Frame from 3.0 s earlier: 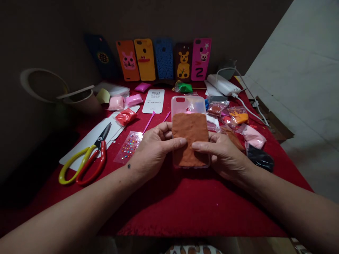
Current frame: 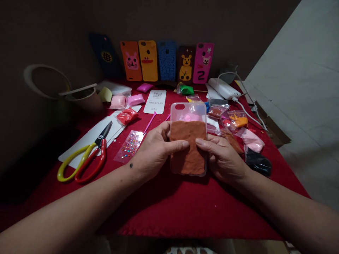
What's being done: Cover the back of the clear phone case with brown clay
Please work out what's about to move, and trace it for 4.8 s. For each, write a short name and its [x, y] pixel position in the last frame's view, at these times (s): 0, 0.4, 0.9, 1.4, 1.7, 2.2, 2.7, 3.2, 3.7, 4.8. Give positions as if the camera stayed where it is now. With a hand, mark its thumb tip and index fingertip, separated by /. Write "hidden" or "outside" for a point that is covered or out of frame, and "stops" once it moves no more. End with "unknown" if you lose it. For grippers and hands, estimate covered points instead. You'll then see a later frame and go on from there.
clear phone case with brown clay: [189, 140] [191, 142] [192, 141] [189, 142] [189, 143] [189, 148] [192, 149] [196, 141] [200, 144] [200, 144]
left hand: [195, 144]/[189, 128] [198, 148]/[188, 129] [189, 137]/[185, 128] [185, 133]/[181, 132] [187, 137]/[183, 128] [183, 132]/[178, 138] [183, 130]/[180, 139] [188, 143]/[184, 146] [187, 137]/[188, 140] [187, 140]/[185, 142]
right hand: [195, 141]/[187, 137] [191, 143]/[188, 141] [196, 140]/[189, 133] [197, 139]/[189, 133] [199, 135]/[193, 134] [198, 136]/[191, 135] [198, 135]/[195, 135] [205, 125]/[199, 123] [198, 139]/[195, 132] [197, 140]/[193, 127]

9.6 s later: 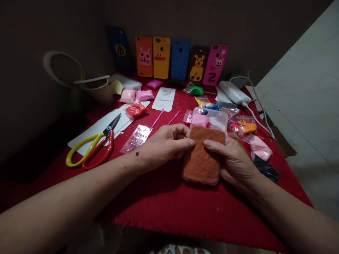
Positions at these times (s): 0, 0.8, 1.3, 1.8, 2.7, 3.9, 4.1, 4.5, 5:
left hand: [199, 142]/[192, 141] [199, 149]/[196, 138] [194, 143]/[196, 141] [194, 140]/[196, 142] [194, 145]/[195, 144] [203, 148]/[196, 147] [202, 151]/[196, 148] [204, 156]/[198, 148] [197, 147]/[196, 147]

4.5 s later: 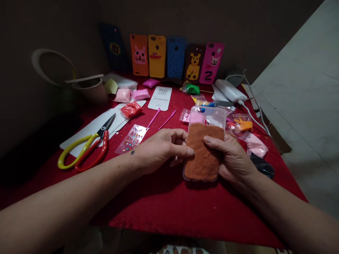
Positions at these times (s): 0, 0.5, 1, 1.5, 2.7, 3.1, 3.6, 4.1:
clear phone case with brown clay: [204, 144] [205, 145] [205, 145] [205, 140] [206, 138] stops
left hand: [200, 155]/[194, 147] [192, 146]/[192, 146] [191, 145]/[191, 148] [191, 142]/[189, 141] [192, 150]/[192, 141] [186, 128]/[179, 139] [196, 138]/[184, 142] [195, 148]/[187, 145]

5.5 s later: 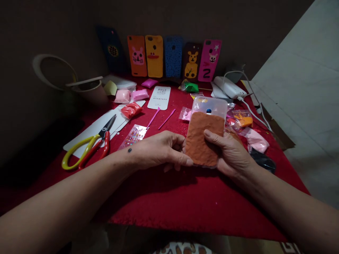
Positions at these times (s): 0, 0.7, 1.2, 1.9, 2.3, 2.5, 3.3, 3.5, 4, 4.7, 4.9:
clear phone case with brown clay: [205, 133] [205, 133] [204, 135] [204, 135] [204, 135] [204, 136] [200, 139] [201, 139] [198, 137] [194, 132] [194, 132]
left hand: [199, 165]/[194, 161] [197, 158]/[192, 160] [193, 140]/[186, 147] [194, 139]/[188, 145] [192, 138]/[187, 145] [192, 138]/[187, 143] [189, 129]/[183, 136] [189, 130]/[183, 136] [187, 124]/[179, 131] [181, 120]/[175, 126] [183, 120]/[176, 127]
right hand: [202, 131]/[201, 124] [201, 132]/[200, 127] [201, 133]/[197, 128] [202, 132]/[197, 128] [201, 132]/[197, 129] [200, 134]/[195, 129] [198, 138]/[191, 125] [198, 140]/[191, 126] [216, 116]/[206, 119] [213, 120]/[205, 117] [211, 120]/[209, 120]

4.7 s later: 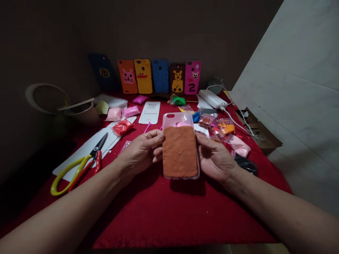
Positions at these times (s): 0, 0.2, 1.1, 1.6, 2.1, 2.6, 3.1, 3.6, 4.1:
right hand: [195, 134]/[189, 131] [194, 134]/[193, 134] [193, 136]/[193, 136] [197, 132]/[196, 135] [197, 132]/[197, 135] [194, 135]/[196, 135] [195, 135]/[196, 135] [193, 137]/[195, 134] [192, 138]/[193, 134]

